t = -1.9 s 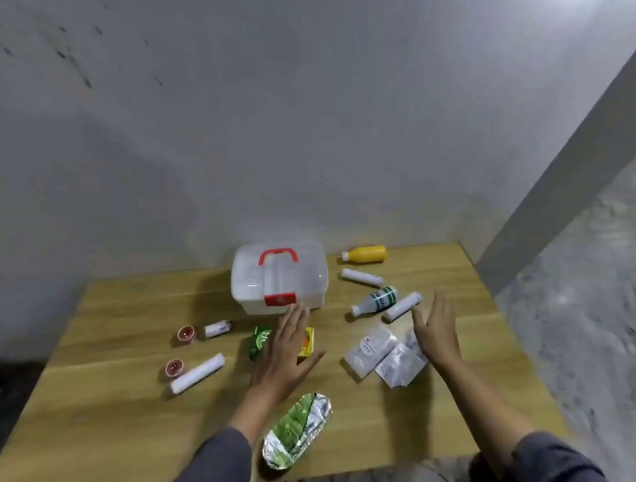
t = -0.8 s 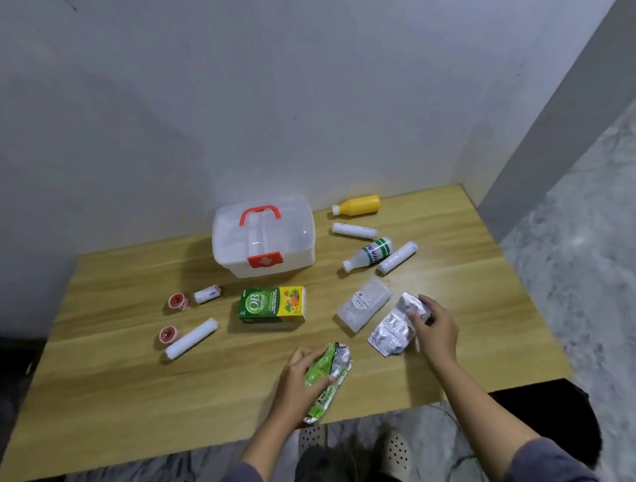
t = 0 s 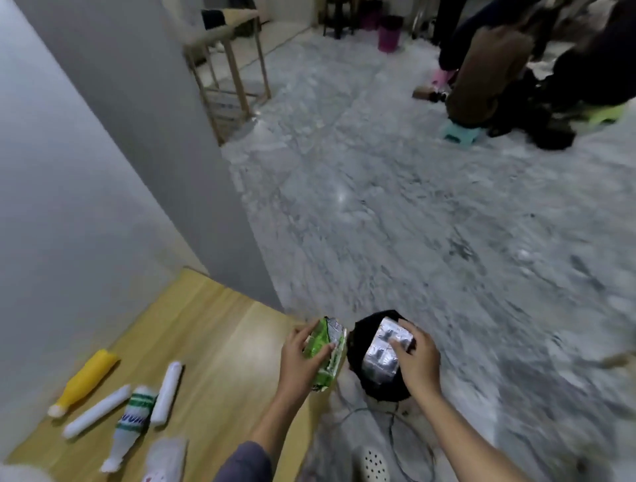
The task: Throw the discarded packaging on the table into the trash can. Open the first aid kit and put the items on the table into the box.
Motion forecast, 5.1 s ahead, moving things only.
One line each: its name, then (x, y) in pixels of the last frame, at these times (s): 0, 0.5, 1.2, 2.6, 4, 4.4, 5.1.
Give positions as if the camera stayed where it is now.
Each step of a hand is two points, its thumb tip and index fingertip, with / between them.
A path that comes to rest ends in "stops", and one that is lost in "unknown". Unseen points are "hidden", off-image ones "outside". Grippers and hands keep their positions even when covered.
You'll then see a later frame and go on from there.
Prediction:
green foil wrapper: (326, 352) (390, 309) hidden hidden hidden hidden hidden
silver foil packaging: (386, 350) (416, 327) (405, 331) hidden hidden hidden hidden
left hand: (330, 350)/(318, 326) (392, 311)/(381, 300) (388, 318)/(372, 302) outside outside outside outside
right hand: (389, 341)/(394, 326) (420, 323)/(422, 314) (410, 326)/(424, 316) outside outside outside outside

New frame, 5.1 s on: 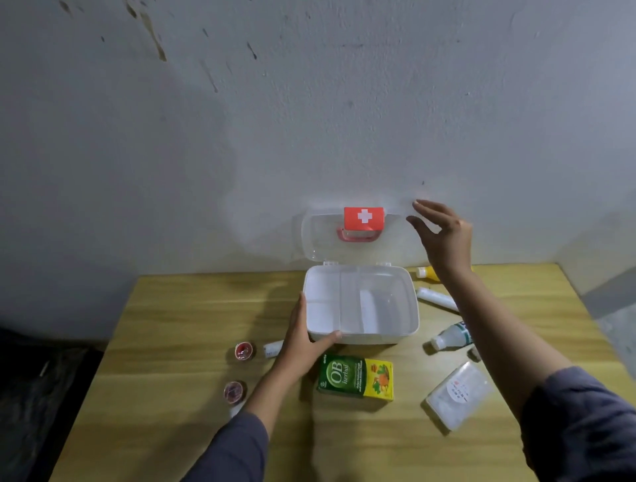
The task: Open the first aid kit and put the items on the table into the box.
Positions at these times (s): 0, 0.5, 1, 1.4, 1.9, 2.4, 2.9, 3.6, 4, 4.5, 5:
green and yellow medicine carton: (356, 378) (357, 378) (407, 386) (427, 318) (378, 297) (371, 304) (368, 299) (374, 313) stops
clear plastic case with round label: (458, 396) (458, 396) (458, 396) (458, 396) (458, 396) (458, 396) (458, 396) (458, 396) (463, 395) (465, 348) (377, 296)
right hand: (410, 217)/(413, 206) (371, 392)/(378, 358) (419, 412)/(428, 369) (433, 347)/(454, 311) (389, 308)/(390, 269) (371, 309)/(381, 275) (365, 299)/(378, 292) (447, 321)/(459, 309) (432, 379)/(487, 388) (442, 355)/(469, 327) (372, 312)/(367, 275)

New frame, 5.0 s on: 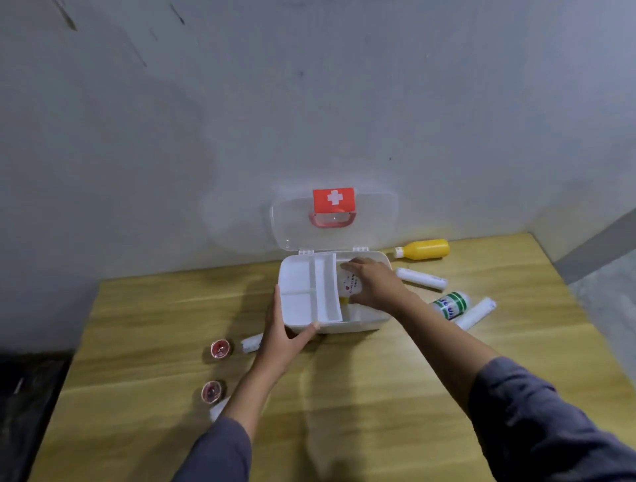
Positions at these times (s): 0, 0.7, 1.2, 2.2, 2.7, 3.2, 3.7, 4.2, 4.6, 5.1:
white bottle with green label: (447, 307) (447, 307) (447, 307) (429, 303) (373, 293) (350, 301) stops
yellow bottle with white cap: (423, 249) (423, 249) (423, 249) (423, 249) (423, 249) (423, 249) (424, 247) (436, 235) (384, 285) (370, 307)
right hand: (349, 297)/(342, 261) (358, 277)/(359, 276) (342, 278)/(345, 278) (421, 308)/(419, 299) (375, 286)/(376, 276) (353, 291)/(353, 274) (406, 265)/(403, 249) (428, 232)/(428, 225) (385, 285)/(385, 274) (370, 301)/(371, 281)

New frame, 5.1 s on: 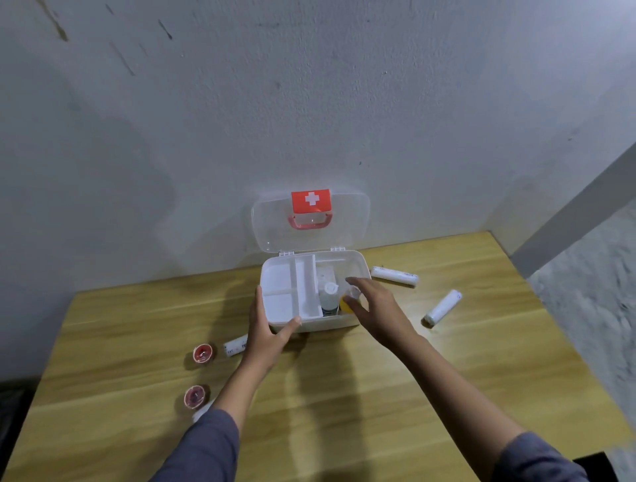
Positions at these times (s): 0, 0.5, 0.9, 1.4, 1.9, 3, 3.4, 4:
long white gauze roll: (442, 308) (444, 304) (420, 265) (383, 275) (386, 245) (356, 273) stops
long white gauze roll: (395, 275) (395, 275) (395, 275) (374, 273) (369, 263) (340, 281) stops
small red tape roll: (195, 397) (195, 397) (195, 397) (195, 397) (195, 397) (195, 397) (195, 397) (202, 371)
left hand: (300, 317)/(259, 284) (300, 317)/(262, 284) (301, 316)/(261, 285) (302, 316)/(261, 286) (300, 318)/(260, 285) (300, 318)/(259, 286) (291, 318)/(252, 287) (220, 354)/(199, 326)
right hand: (348, 294)/(348, 276) (424, 299)/(457, 298) (404, 265)/(420, 262) (383, 286)/(382, 269) (365, 260)/(379, 245) (368, 275)/(360, 258) (370, 279)/(365, 259) (367, 277)/(365, 261)

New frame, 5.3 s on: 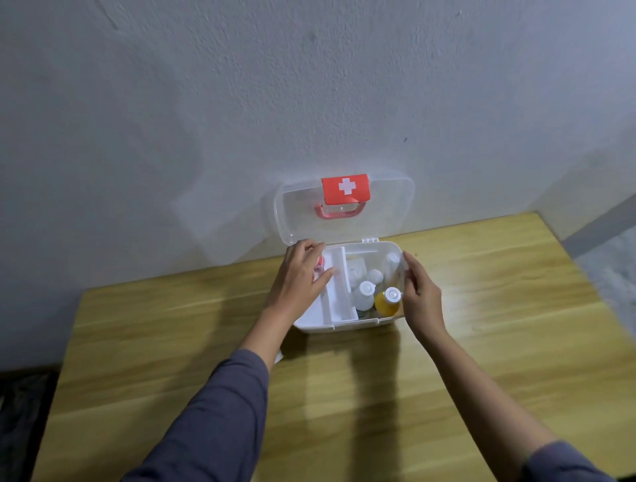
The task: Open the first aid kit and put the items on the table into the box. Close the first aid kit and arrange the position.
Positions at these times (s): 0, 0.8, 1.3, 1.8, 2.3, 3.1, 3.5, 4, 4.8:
long white gauze roll: hidden hidden hidden hidden hidden (239, 329) (320, 303) (344, 275) (349, 288)
short white gauze roll: (264, 347) (264, 347) (264, 347) (264, 347) (264, 347) (248, 330) (328, 303) (327, 305) (325, 309)
left hand: (332, 267)/(323, 244) (323, 264)/(315, 250) (321, 264)/(319, 252) (309, 273)/(310, 263) (291, 331)/(267, 301) (255, 337)/(240, 318) (330, 307)/(312, 283) (343, 274)/(324, 257) (321, 311)/(284, 282)
right hand: (408, 275)/(402, 252) (409, 274)/(402, 253) (409, 273)/(402, 252) (410, 274)/(402, 251) (410, 274)/(402, 252) (409, 272)/(402, 251) (409, 272)/(400, 251) (408, 272)/(400, 251) (373, 204)/(371, 178)

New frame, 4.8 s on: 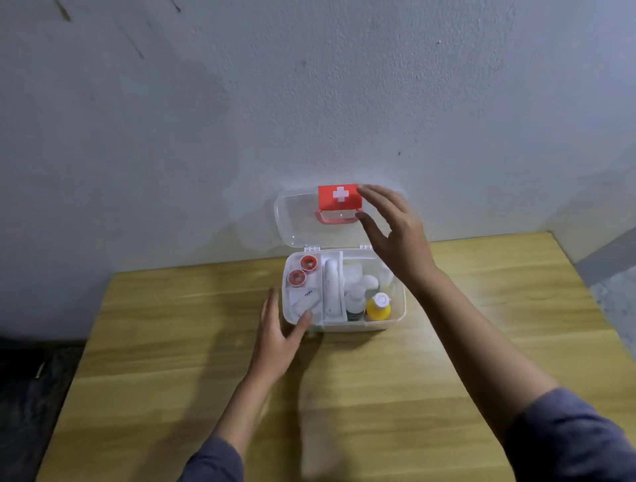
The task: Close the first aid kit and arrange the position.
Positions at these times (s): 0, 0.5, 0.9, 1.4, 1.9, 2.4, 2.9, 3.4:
first aid kit with red handle: (344, 289) (340, 293) (344, 288) (344, 288) (344, 287) (346, 287) (348, 268) (350, 270)
left hand: (311, 309)/(280, 280) (323, 322)/(288, 284) (326, 323)/(291, 286) (320, 325)/(283, 288) (322, 325)/(284, 287) (323, 318)/(286, 280) (322, 287)/(287, 260) (323, 290)/(291, 260)
right hand: (362, 213)/(362, 189) (341, 216)/(342, 203) (349, 318)/(346, 307) (348, 344)/(349, 323) (352, 317)/(356, 295) (382, 302)/(409, 271) (385, 278)/(405, 252) (384, 276)/(403, 252)

